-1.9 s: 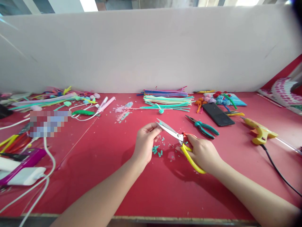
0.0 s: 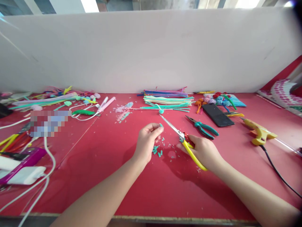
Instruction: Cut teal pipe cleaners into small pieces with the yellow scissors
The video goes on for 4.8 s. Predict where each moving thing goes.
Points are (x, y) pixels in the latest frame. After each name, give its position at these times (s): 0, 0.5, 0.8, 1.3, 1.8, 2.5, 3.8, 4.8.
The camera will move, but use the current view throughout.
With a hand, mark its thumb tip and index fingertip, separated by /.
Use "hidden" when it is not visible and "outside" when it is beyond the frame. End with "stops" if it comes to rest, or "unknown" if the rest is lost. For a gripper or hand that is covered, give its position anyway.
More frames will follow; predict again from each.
yellow-handled scissors: (182, 138) (189, 138) (189, 139) (190, 138) (188, 140) (191, 127) (183, 135) (183, 145)
small teal pipe cleaner piece: (161, 125) (182, 150) (179, 148) (181, 148) (183, 146) hidden hidden hidden
left hand: (162, 129)/(162, 130) (181, 151)/(181, 154) (179, 150)/(178, 152) (176, 143)/(176, 150) (175, 141)/(172, 147) (160, 138)/(163, 137) (164, 155)/(167, 158) (175, 152)/(177, 152)
right hand: (183, 146)/(191, 148) (184, 144)/(186, 145) (185, 147)/(185, 149) (186, 149)/(186, 149) (187, 146)/(188, 147) (194, 135)/(198, 138) (190, 144)/(190, 144) (184, 151)/(185, 153)

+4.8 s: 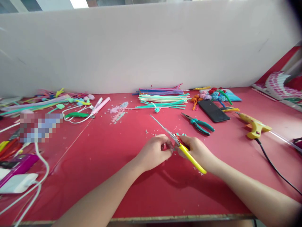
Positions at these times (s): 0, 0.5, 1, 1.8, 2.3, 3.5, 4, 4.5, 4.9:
yellow-handled scissors: (178, 143) (179, 143) (180, 138) (177, 137) (178, 137) (183, 136) (179, 137) (176, 138) (175, 138)
small teal pipe cleaner piece: (173, 149) (174, 148) (159, 126) (152, 123) (152, 124) (176, 146) (158, 125) (153, 124) (152, 124)
left hand: (170, 151)/(172, 151) (174, 151)/(174, 151) (159, 130)/(159, 130) (156, 128)/(156, 127) (155, 127)/(156, 127) (175, 147)/(176, 149) (159, 131)/(158, 130) (154, 128)/(154, 127) (154, 129)/(154, 127)
right hand: (179, 150)/(181, 151) (179, 150)/(183, 151) (179, 146)/(185, 145) (179, 146)/(185, 144) (179, 146)/(186, 145) (179, 144)/(181, 147) (178, 146)/(185, 145) stops

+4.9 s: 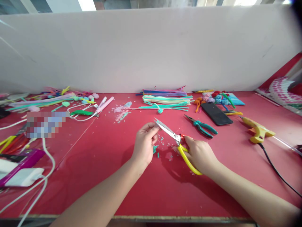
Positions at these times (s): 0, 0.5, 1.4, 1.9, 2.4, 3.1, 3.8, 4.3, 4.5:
yellow-handled scissors: (178, 139) (179, 139) (190, 135) (192, 136) (189, 138) (183, 139) (180, 139) stops
small teal pipe cleaner piece: (157, 124) (157, 124) (175, 137) (180, 144) (179, 147) (163, 126) (157, 124) stops
left hand: (159, 129)/(158, 128) (159, 128)/(158, 128) (176, 139)/(176, 142) (171, 136)/(170, 144) (173, 139)/(173, 144) (164, 130)/(163, 129) (160, 128)/(159, 128) stops
right hand: (179, 148)/(186, 147) (179, 148)/(187, 148) (183, 141)/(183, 143) (186, 145)/(187, 147) (184, 147)/(187, 149) (181, 146)/(188, 145) stops

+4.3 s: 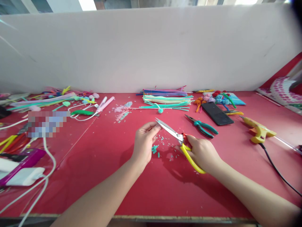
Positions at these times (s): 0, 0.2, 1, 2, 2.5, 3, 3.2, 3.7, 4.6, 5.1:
yellow-handled scissors: (181, 139) (181, 139) (191, 135) (182, 138) (180, 139) (180, 139) (180, 139) (183, 138) (189, 131) (188, 131)
small teal pipe cleaner piece: (158, 124) (158, 123) (175, 134) (160, 124) (157, 124) (157, 124) (157, 124) (165, 127) hidden hidden
left hand: (160, 127)/(160, 127) (160, 127)/(160, 127) (174, 136)/(176, 140) (162, 129)/(160, 129) (159, 128)/(158, 128) (159, 128)/(159, 128) (159, 128)/(158, 128) (166, 131)/(166, 131) (165, 132)/(166, 135) (158, 145)/(163, 146)
right hand: (182, 147)/(189, 147) (182, 147)/(189, 147) (184, 142)/(184, 144) (181, 147)/(189, 146) (181, 147)/(188, 146) (181, 147)/(189, 147) (182, 147)/(189, 147) (182, 144)/(189, 146) (194, 136)/(195, 139) (192, 138)/(192, 136)

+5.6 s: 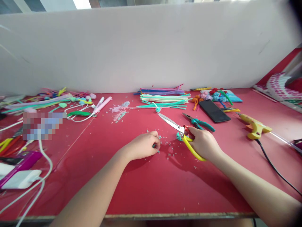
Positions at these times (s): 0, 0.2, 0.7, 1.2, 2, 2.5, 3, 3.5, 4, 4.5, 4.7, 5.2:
yellow-handled scissors: (183, 132) (182, 139) (183, 140) (181, 138) (178, 137) (179, 137) (179, 137) (183, 136) (188, 135) (181, 136) (178, 136) (177, 138)
small teal pipe cleaner piece: hidden (169, 146) (176, 147) (158, 124) (154, 122) (154, 122) (154, 122) (165, 129) (177, 145) (163, 128) (156, 124) (153, 123)
left hand: (158, 149)/(159, 152) (168, 146)/(169, 147) (176, 149)/(174, 150) (160, 128)/(159, 127) (157, 126)/(158, 125) (157, 126)/(158, 125) (157, 126)/(158, 125) (165, 131)/(167, 134) (177, 146)/(178, 150) (165, 132)/(163, 133) (158, 128)/(157, 129) (156, 128)/(156, 128)
right hand: (186, 138)/(188, 138) (181, 144)/(183, 146) (180, 148)/(182, 150) (180, 144)/(186, 143) (178, 145)/(186, 143) (178, 145)/(187, 145) (179, 144)/(188, 145) (179, 142)/(184, 145) (179, 143)/(183, 146) (180, 144)/(187, 143) (179, 144)/(186, 144) (177, 145)/(185, 145)

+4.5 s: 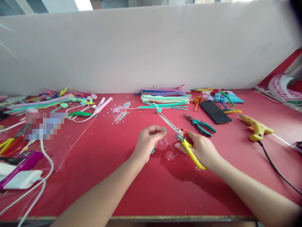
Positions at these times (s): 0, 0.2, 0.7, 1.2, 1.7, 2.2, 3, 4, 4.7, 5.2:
yellow-handled scissors: (183, 137) (179, 137) (178, 139) (179, 139) (181, 137) (189, 135) (179, 138) (179, 138) (180, 138) (187, 136)
small teal pipe cleaner piece: (164, 129) (157, 124) (154, 124) (155, 124) (163, 128) (179, 146) (157, 123) (155, 123) (156, 122) (166, 128)
left hand: (166, 133)/(164, 134) (159, 129)/(158, 129) (158, 128)/(158, 129) (157, 128)/(158, 128) (164, 132)/(165, 133) (178, 146)/(180, 149) (158, 128)/(159, 126) (157, 127)/(158, 126) (157, 127)/(157, 126) (165, 132)/(168, 134)

